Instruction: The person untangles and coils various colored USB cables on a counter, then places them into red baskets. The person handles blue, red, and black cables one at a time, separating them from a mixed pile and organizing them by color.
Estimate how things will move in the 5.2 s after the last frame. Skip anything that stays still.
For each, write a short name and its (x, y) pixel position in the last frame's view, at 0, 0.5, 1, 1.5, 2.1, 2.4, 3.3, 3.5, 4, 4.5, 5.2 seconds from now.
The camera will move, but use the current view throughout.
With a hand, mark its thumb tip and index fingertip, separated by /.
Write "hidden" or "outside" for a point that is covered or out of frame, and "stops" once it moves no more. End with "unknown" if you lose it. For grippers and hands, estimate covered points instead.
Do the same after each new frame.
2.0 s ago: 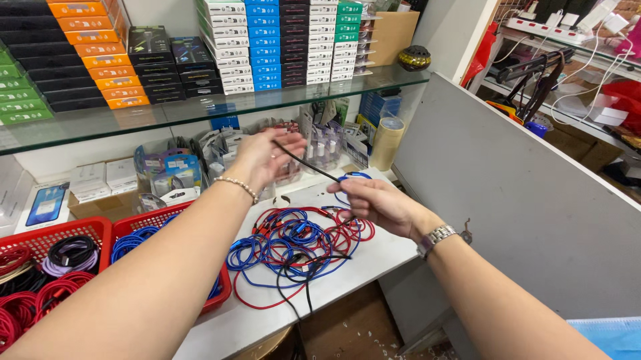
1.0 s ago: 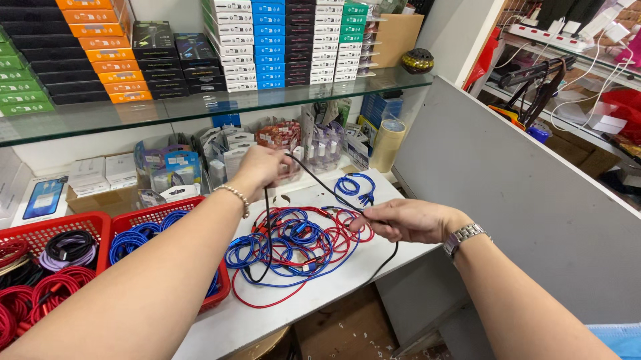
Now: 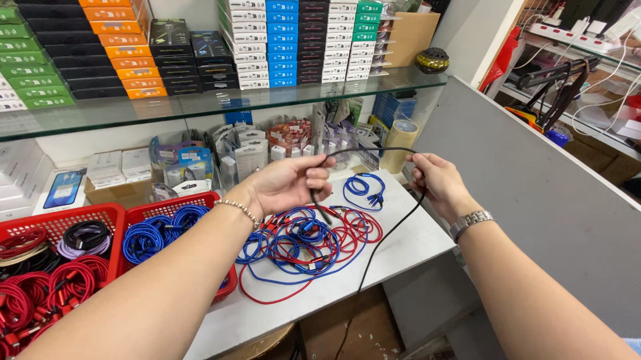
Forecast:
black USB cable: (386, 149) (299, 187) (350, 148) (325, 176) (334, 159) (327, 188) (285, 123) (333, 190) (331, 150) (324, 191) (338, 185)
left hand: (322, 152)/(331, 163) (329, 119)/(341, 128) (335, 133)/(347, 150) (330, 160)/(338, 177) (332, 129)/(350, 136) (334, 165)/(345, 193) (297, 128)/(296, 134) (309, 183)/(295, 204) (322, 120)/(334, 126) (334, 171)/(339, 194) (341, 172)/(340, 175)
right hand: (417, 156)/(407, 162) (313, 227)/(308, 244) (391, 133)/(384, 140) (348, 168)/(336, 181) (333, 202)/(315, 217) (369, 163)/(362, 170) (367, 217)/(356, 226) (390, 192)/(379, 199) (341, 206)/(329, 217) (344, 178)/(346, 181) (354, 171)/(344, 180)

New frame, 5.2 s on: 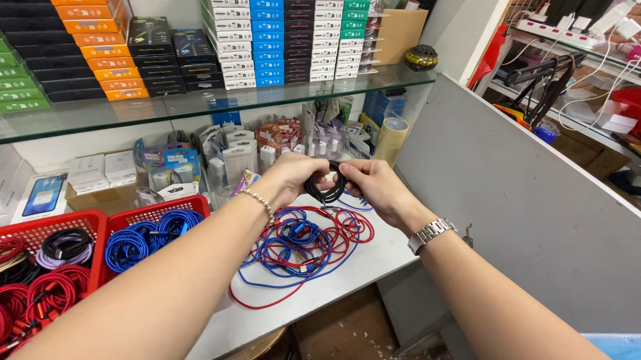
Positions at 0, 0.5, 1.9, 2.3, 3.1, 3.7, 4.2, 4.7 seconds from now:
black USB cable: (327, 182) (331, 177) (249, 176) (140, 201) (53, 225) (64, 235) stops
blue multi-head USB cable: (239, 248) (239, 248) (239, 248) (239, 248) (239, 248) (239, 248) (239, 248) (275, 218)
left hand: (330, 168)/(329, 172) (321, 176)/(322, 176) (238, 177)/(232, 172) (123, 207)/(116, 199) (27, 232)/(17, 234) (20, 218)/(11, 224) (164, 176)/(161, 176) (292, 183)/(287, 180)
right hand: (343, 168)/(333, 177) (353, 176)/(350, 174) (265, 171)/(256, 169) (156, 197)/(148, 197) (63, 212)/(71, 203) (67, 195)/(76, 194) (172, 181)/(176, 182) (311, 189)/(310, 189)

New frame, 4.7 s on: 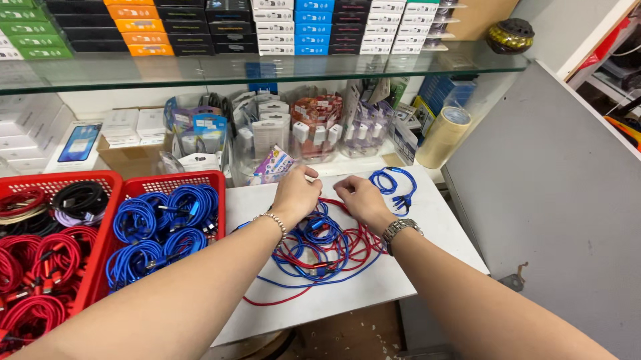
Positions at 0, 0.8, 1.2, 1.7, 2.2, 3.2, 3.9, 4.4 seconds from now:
blue multi-head USB cable: (292, 214) (364, 178) (352, 177) (352, 199) (347, 181) (331, 182) (339, 191) (330, 194)
left hand: (318, 181)/(314, 176) (344, 165)/(332, 143) (311, 213)/(302, 235) (295, 224)/(291, 233) (339, 199)/(345, 208) (285, 158)/(297, 158) (338, 192)/(330, 179) (327, 174)/(326, 181)
right hand: (339, 191)/(338, 189) (364, 156)/(365, 137) (425, 153)/(415, 151) (457, 178)/(446, 180) (360, 201)/(369, 184) (373, 183)/(365, 192) (354, 178)/(342, 183) (340, 194)/(336, 202)

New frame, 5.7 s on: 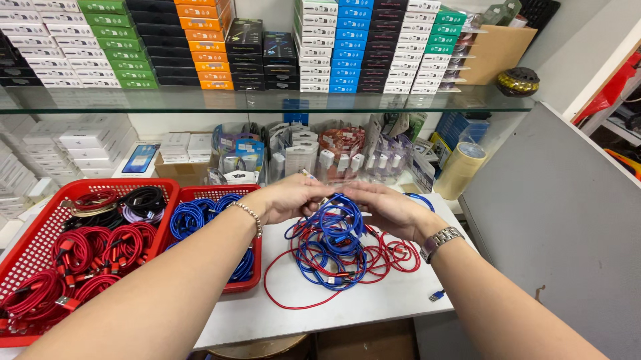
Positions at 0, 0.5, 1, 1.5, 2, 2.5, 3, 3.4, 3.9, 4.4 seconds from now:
blue multi-head USB cable: (339, 212) (307, 193) (312, 193) (345, 180) (353, 189) (355, 189) (350, 195) (360, 217) (344, 197) (364, 212)
left hand: (331, 188)/(326, 198) (276, 162)/(283, 161) (302, 173)/(304, 172) (260, 168)/(239, 166) (348, 181)/(354, 194) (367, 237)/(365, 241) (269, 165)/(274, 170) (345, 193)/(346, 201) (277, 149)/(280, 156) (324, 167)/(326, 175)
right hand: (349, 191)/(339, 194) (379, 181)/(379, 189) (317, 203)/(316, 210) (390, 185)/(379, 196) (373, 193)/(366, 190) (375, 185)/(369, 200) (449, 229)/(443, 244) (387, 231)/(383, 215) (414, 245)/(409, 265) (395, 237)/(385, 240)

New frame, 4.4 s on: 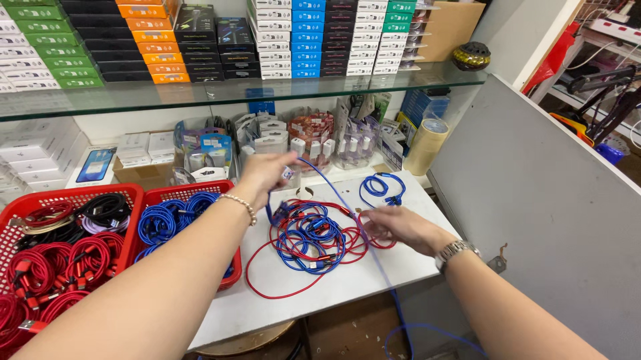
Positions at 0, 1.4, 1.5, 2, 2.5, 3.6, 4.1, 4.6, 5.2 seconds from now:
blue multi-head USB cable: (339, 195) (323, 145) (326, 146) (309, 172) (343, 154) (337, 123) (316, 168) (311, 121) (315, 189)
left hand: (295, 155)/(298, 163) (311, 132)/(323, 160) (320, 120)/(335, 143) (316, 162)/(319, 168) (340, 125)/(346, 142) (321, 85)/(335, 87) (326, 149)/(322, 181) (305, 80)/(320, 91) (320, 164)/(316, 184)
right hand: (371, 216)/(361, 221) (370, 114)/(362, 124) (365, 131)/(359, 139) (313, 194)/(298, 208) (366, 153)/(364, 162) (339, 172)/(324, 179) (384, 148)/(375, 155) (336, 181)/(317, 184) (367, 158)/(361, 167)

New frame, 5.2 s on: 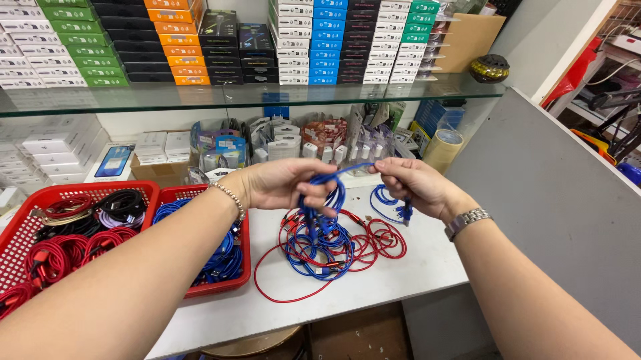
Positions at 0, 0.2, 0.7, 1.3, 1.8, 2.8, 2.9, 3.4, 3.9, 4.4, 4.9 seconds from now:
blue multi-head USB cable: (325, 193) (332, 146) (326, 164) (356, 181) (341, 189) (232, 189) (203, 195) (171, 212) (217, 209) stops
left hand: (332, 168)/(328, 187) (322, 113)/(328, 126) (332, 143)/(333, 163) (361, 175)/(363, 179) (333, 191)/(324, 175) (220, 188)/(216, 183) (193, 201)/(186, 190) (155, 219)/(146, 210) (182, 204)/(161, 181) (293, 193)/(293, 188) (308, 211)/(307, 211)
right hand: (379, 164)/(372, 173) (356, 182)/(350, 187) (337, 174)/(329, 167) (370, 162)/(372, 168) (352, 179)/(358, 175) (241, 181)/(238, 174) (215, 184)/(208, 178) (179, 198)/(170, 192) (201, 182)/(200, 176) (333, 217)/(328, 213) (341, 226)/(338, 225)

